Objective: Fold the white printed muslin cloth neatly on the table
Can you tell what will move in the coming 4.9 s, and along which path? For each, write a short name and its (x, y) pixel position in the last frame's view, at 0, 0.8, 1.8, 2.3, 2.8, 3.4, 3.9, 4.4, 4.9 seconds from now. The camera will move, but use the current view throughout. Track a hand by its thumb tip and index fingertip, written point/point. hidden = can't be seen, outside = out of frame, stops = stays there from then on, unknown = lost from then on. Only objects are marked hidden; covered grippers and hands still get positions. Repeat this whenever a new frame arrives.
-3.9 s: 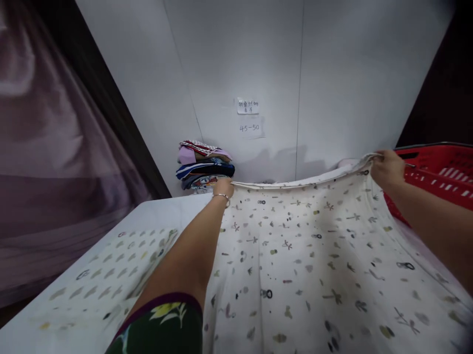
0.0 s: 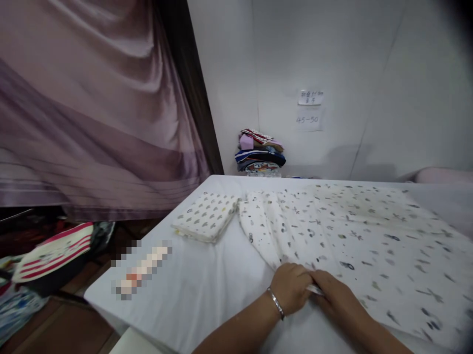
white printed muslin cloth: (355, 246) (333, 237) (329, 238) (340, 242) (344, 244) (326, 241) (305, 241) (290, 234) (284, 233)
left hand: (312, 292)/(309, 286) (243, 255)/(242, 258) (273, 247)/(273, 249) (280, 237)/(284, 244) (279, 237)/(291, 235) (224, 223)/(215, 213) (220, 238)/(207, 228) (224, 233)/(230, 226) (213, 249)/(211, 253)
right hand: (317, 294)/(304, 280) (314, 302)/(304, 297) (319, 307)/(305, 294) (317, 306)/(303, 294) (317, 309)/(303, 298) (316, 308)/(305, 301) (298, 305)/(288, 283) (237, 239)/(239, 237) (236, 236)/(234, 237)

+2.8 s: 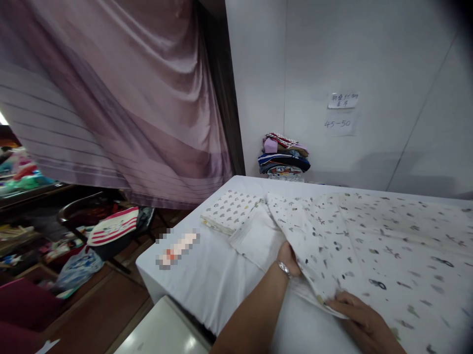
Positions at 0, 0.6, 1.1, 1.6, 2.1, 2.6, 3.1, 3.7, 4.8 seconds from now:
white printed muslin cloth: (377, 256) (355, 249) (331, 245) (314, 236) (308, 234) (300, 232) (298, 232) (302, 232) (304, 236)
left hand: (301, 238)/(315, 238) (248, 218)/(240, 208) (244, 231)/(232, 221) (249, 227)/(253, 221) (236, 241)/(235, 244) (244, 232)/(244, 236) (240, 234)/(243, 234) (220, 227)/(223, 232) (281, 286)/(278, 288)
right hand: (341, 318)/(325, 304) (339, 316)/(327, 308) (320, 309)/(309, 285) (260, 234)/(261, 233) (259, 230)/(257, 232) (247, 235)/(242, 229) (244, 237)/(240, 228) (252, 257)/(247, 243) (269, 196)/(270, 198)

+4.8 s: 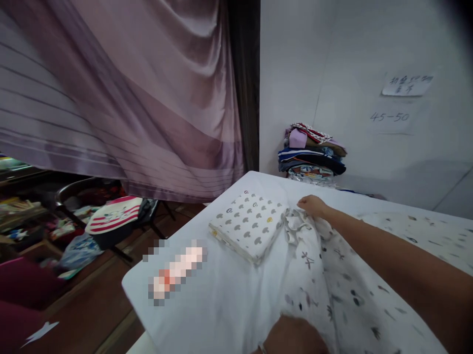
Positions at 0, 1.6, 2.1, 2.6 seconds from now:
white printed muslin cloth: (362, 280) (430, 316) (350, 277) (287, 261)
right hand: (300, 206)/(300, 208) (375, 226)/(381, 232) (340, 142)/(340, 141) (278, 161)/(279, 160)

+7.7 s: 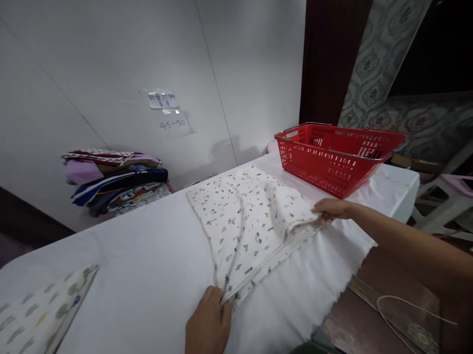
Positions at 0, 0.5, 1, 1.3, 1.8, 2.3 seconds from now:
left hand: (222, 300)/(223, 309) (218, 304)/(220, 312) (219, 304)/(221, 312) (219, 305)/(220, 307) (225, 298)/(227, 289) (250, 272)/(256, 260)
right hand: (310, 211)/(314, 215) (317, 219)/(327, 225) (320, 222)/(326, 222) (322, 221)/(325, 220) (318, 223)/(325, 222) (321, 217)/(326, 217)

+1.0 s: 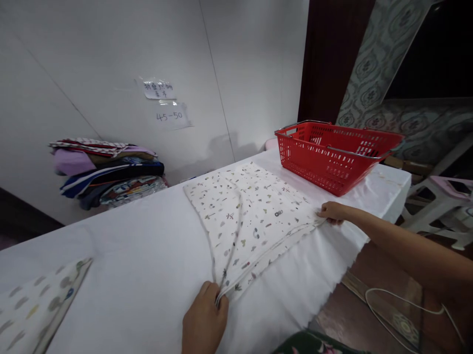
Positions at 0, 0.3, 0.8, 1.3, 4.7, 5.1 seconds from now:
white printed muslin cloth: (250, 216) (249, 218) (252, 215) (255, 211) (193, 136) (211, 207)
left hand: (218, 295)/(220, 304) (218, 297)/(219, 299) (224, 290)/(226, 281) (249, 265)/(254, 254) (65, 151)/(82, 142) (137, 264)/(149, 252)
right hand: (317, 218)/(323, 218) (319, 216)/(322, 216) (315, 219)/(322, 217) (318, 213)/(323, 213) (264, 140)/(263, 139) (266, 212)/(267, 216)

